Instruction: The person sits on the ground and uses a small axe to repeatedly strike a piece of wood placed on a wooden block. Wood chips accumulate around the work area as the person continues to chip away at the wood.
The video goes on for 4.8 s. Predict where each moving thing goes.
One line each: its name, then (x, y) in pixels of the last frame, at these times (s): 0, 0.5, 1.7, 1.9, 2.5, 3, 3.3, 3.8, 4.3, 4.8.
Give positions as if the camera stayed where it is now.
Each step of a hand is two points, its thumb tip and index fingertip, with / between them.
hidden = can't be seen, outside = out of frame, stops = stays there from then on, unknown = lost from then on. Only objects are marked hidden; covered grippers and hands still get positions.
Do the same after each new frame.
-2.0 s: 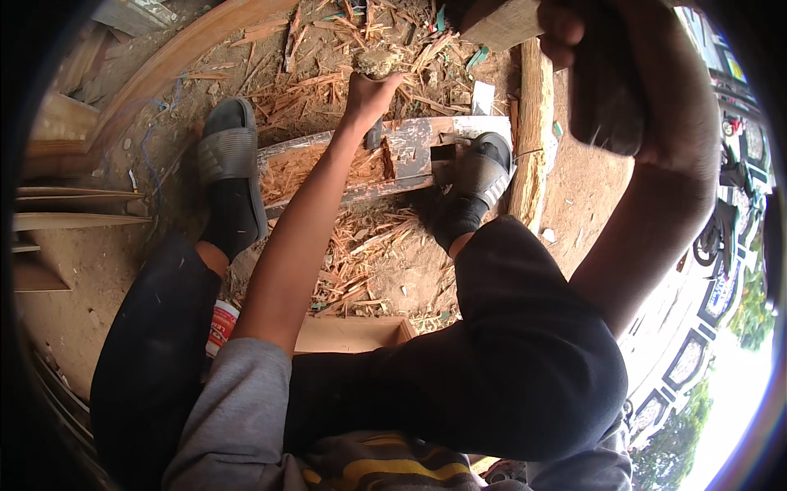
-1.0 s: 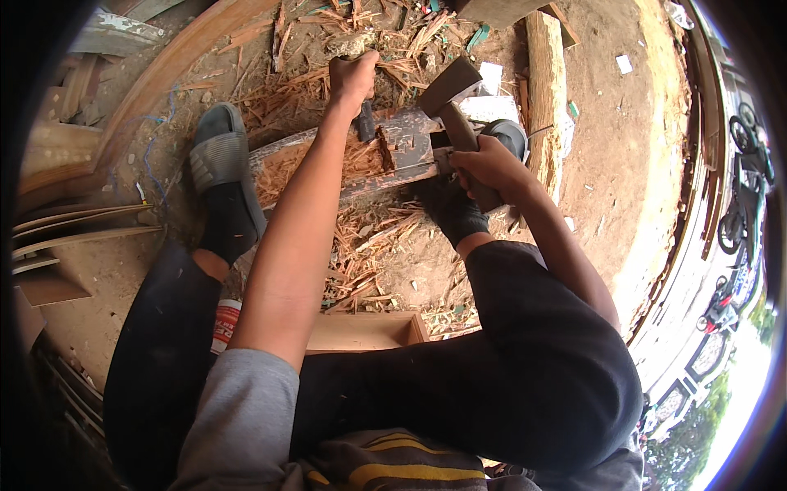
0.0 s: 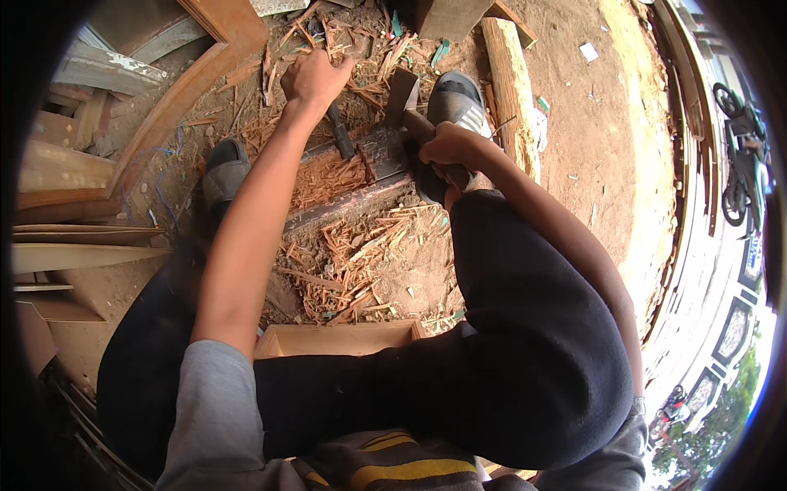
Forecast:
small axe with wooden handle: (418, 124) (419, 124) (422, 127) (422, 137) (425, 135) (422, 132) (432, 133) (434, 137) (510, 120) (538, 145)
chisel with frayed wooden handle: (330, 108) (328, 97) (328, 92) (308, 88) (340, 101) (325, 117) (333, 125) (365, 127) (375, 125) (384, 130)
left hand: (353, 54)/(326, 73) (337, 52)/(322, 65) (331, 48)/(310, 64) (317, 46)/(299, 60) (356, 51)/(337, 64) (353, 92)/(320, 85) (358, 96)/(347, 119) (405, 121)/(392, 121) (416, 122)/(406, 116) (410, 127)/(410, 119)
right hand: (429, 152)/(434, 155) (426, 150)/(437, 159) (427, 158)/(425, 151) (427, 161)/(426, 146) (430, 161)/(446, 168) (427, 158)/(443, 162) (427, 155)/(436, 163) (424, 150)/(431, 162) (500, 138)/(510, 144) (466, 185)/(470, 200)

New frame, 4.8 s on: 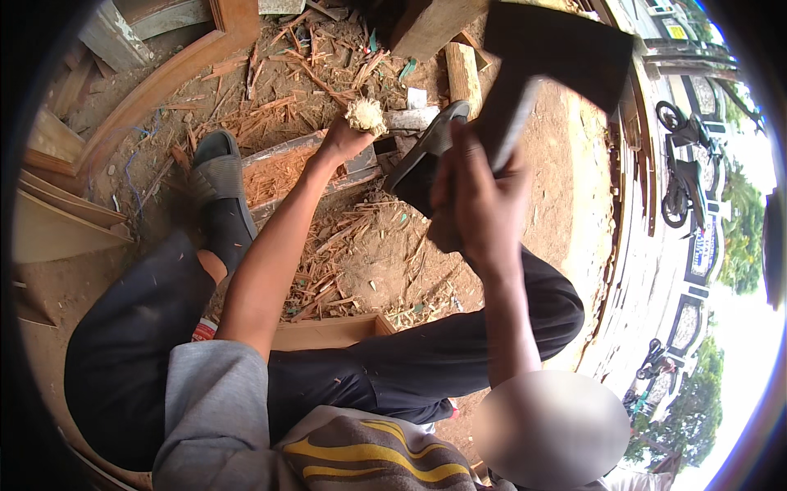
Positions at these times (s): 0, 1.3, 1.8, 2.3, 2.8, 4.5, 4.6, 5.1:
small axe with wooden handle: (507, 110) (576, 66) (566, 104) (383, 140) (490, 82) (459, 191) stops
chisel with frayed wooden handle: (359, 128) (350, 120) (350, 119) (336, 125) (347, 123) (376, 131) (381, 133) (328, 128)
left hand: (382, 126)/(382, 119) (374, 123)/(369, 115) (374, 122)/(368, 116) (366, 113)/(363, 105) (374, 124)/(372, 114) (403, 121)/(401, 119) (403, 128)/(400, 127) (352, 123)/(346, 129)
right hand: (460, 135)/(458, 152) (545, 17)/(522, 50) (533, 39)/(528, 80) (370, 165)/(380, 182) (432, 105)/(429, 124) (444, 198)/(442, 206) stops

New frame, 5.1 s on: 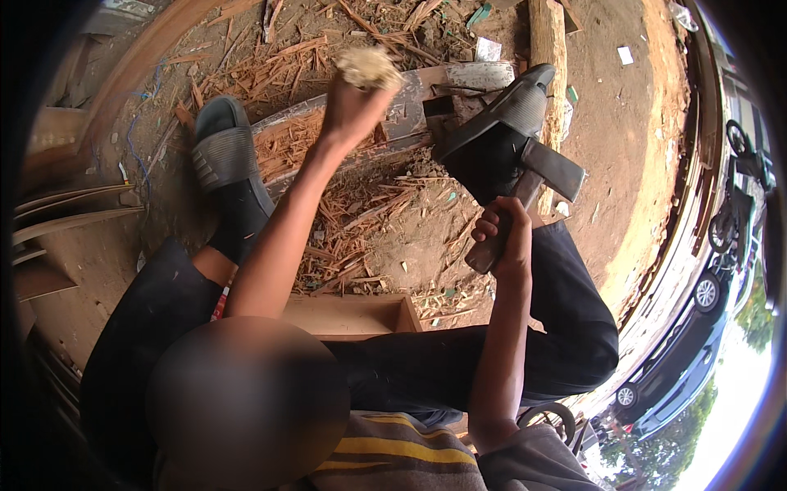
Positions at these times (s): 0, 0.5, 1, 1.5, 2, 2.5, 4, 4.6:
chisel with frayed wooden handle: (366, 88) (334, 74) (347, 54) (296, 91) (291, 97) (311, 90) (305, 101) (285, 97)
left hand: (400, 85)/(391, 92) (361, 50)/(348, 72) (362, 11)/(346, 31) (292, 47)/(289, 72) (298, 53)/(293, 77) (317, 51)/(309, 75) (308, 69)/(302, 93) (289, 65)/(287, 91)
right hand: (502, 198)/(501, 210) (502, 190)/(504, 202) (503, 189)/(505, 201) (506, 187)/(506, 200) (509, 187)/(509, 202) (511, 186)/(510, 201) stops

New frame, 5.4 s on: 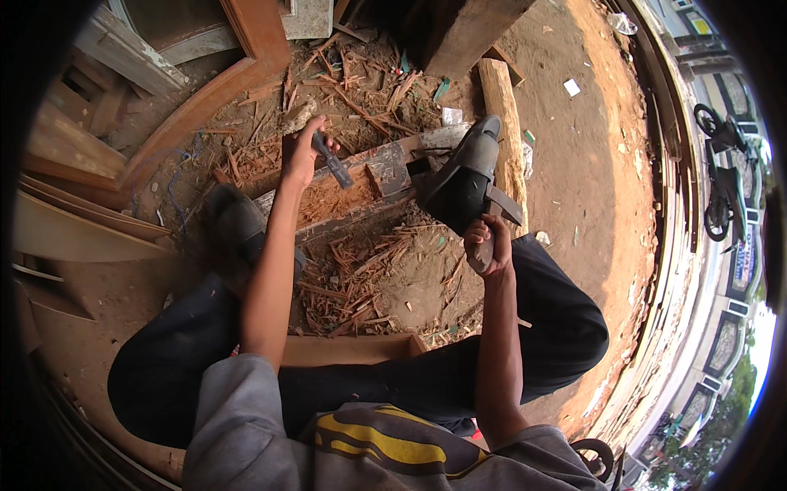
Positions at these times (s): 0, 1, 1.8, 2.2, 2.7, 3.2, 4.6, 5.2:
small axe with wooden handle: (492, 221) outside (341, 31) outside (369, 92) (418, 149) (390, 109) (415, 141)
chisel with frayed wooden handle: (320, 145) (346, 122) (347, 127) (355, 126) (351, 138) (347, 141) (350, 144) (329, 184)
left hand: (318, 113)/(323, 127) (355, 105)/(357, 107) (362, 107)/(359, 105) (369, 108)/(366, 104) (363, 112)/(359, 111) (352, 108)/(351, 121) (361, 113)/(356, 122) (351, 164)/(348, 170)
right hand: (487, 216)/(492, 229) outside (338, 37)/(346, 44) outside (371, 105)/(383, 119) (412, 159)/(420, 173) (384, 120)/(392, 134) (410, 153)/(416, 168)

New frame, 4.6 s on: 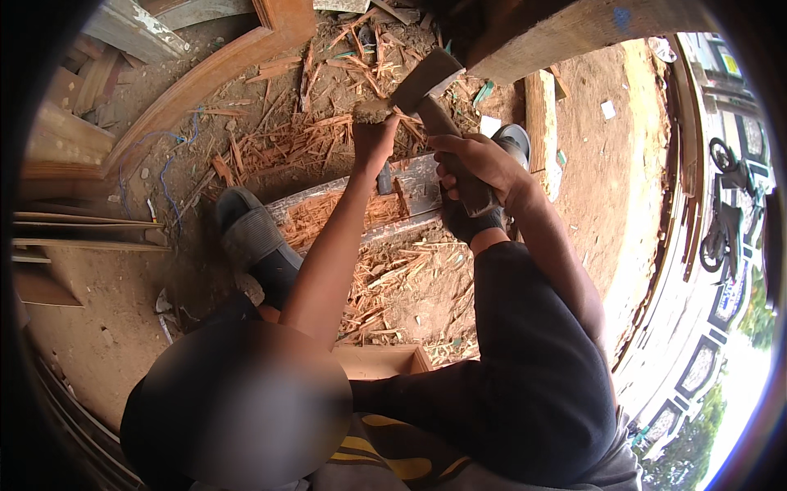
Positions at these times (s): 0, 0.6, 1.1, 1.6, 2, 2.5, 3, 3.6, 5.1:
small axe with wooden handle: (441, 126) (456, 159) (462, 159) (465, 161) (554, 179) (593, 232) (566, 247) (585, 235) (619, 226)
chisel with frayed wooden handle: (378, 147) (357, 204) (437, 167) (437, 178) (449, 185) (446, 186) (441, 185) (436, 185) (436, 180)
left hand: (395, 112)/(388, 122) (384, 183)/(379, 188) (472, 169)/(453, 175) (465, 191)/(465, 177) (488, 191)/(487, 174) (478, 187)/(464, 175) (460, 189)/(457, 176) (459, 190)/(449, 179) (456, 196)/(450, 166)
right hand: (433, 140)/(439, 157) (449, 172)/(452, 188) (455, 168)/(458, 190) (456, 170)/(456, 189) (557, 192)/(554, 211) (591, 241)/(575, 250) (564, 262)/(549, 273) (586, 240)/(571, 251) (609, 221)/(603, 228)

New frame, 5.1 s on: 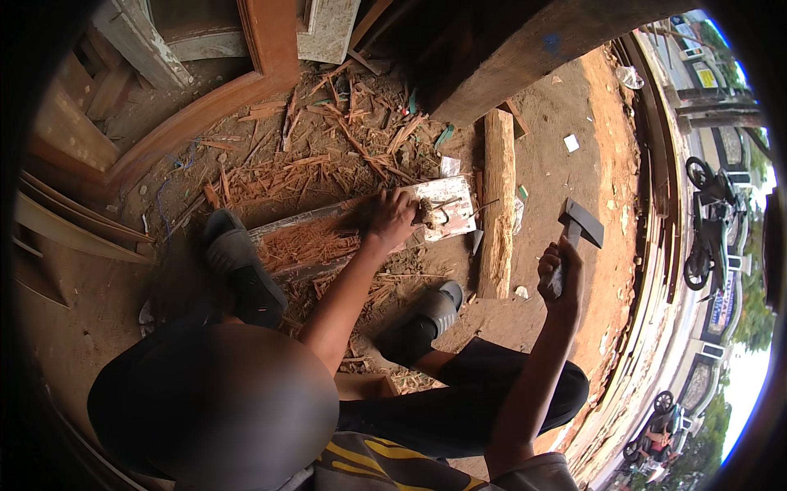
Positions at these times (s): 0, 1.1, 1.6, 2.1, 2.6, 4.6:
small axe with wooden handle: (571, 242) (509, 244) (581, 225) (504, 253) (521, 266) (421, 275)
chisel with frayed wooden handle: (400, 216) (393, 225) (386, 225) (371, 226) (309, 201) (288, 230)
left hand: (418, 230)/(412, 202) (420, 232)/(406, 182) (416, 228)/(400, 180) (406, 233)/(394, 181) (321, 183)/(321, 185) (320, 205)/(296, 218)
right hand: (560, 238)/(555, 245) (492, 244)/(489, 253) (569, 215)/(569, 228) (494, 266)/(494, 272) (509, 271)/(508, 274) (407, 305)/(408, 302)

